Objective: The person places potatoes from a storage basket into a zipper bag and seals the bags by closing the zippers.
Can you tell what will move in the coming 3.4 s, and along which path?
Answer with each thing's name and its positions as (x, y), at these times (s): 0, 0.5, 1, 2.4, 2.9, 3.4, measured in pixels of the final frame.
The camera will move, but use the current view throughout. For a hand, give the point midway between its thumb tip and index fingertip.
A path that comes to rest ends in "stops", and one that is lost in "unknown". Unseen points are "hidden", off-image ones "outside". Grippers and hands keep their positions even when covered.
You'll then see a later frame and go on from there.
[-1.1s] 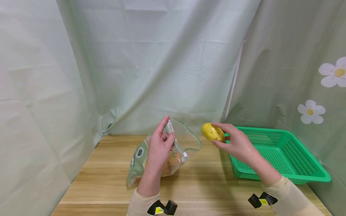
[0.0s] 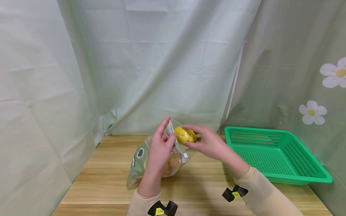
yellow potato: (185, 136) (183, 136) hidden (172, 152) (170, 152) (168, 151)
right hand: (178, 136) (173, 137) (179, 136) (178, 125) (177, 128) (177, 128)

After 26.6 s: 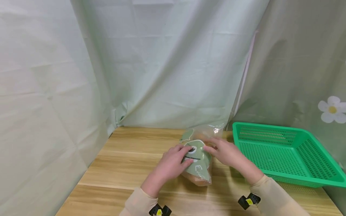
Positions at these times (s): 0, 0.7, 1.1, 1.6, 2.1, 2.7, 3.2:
left hand: (187, 154) (190, 144) (189, 145) (187, 146) (186, 147) (186, 141) (191, 144)
right hand: (198, 145) (196, 147) (195, 149) (194, 150) (194, 153) (197, 152) (201, 154)

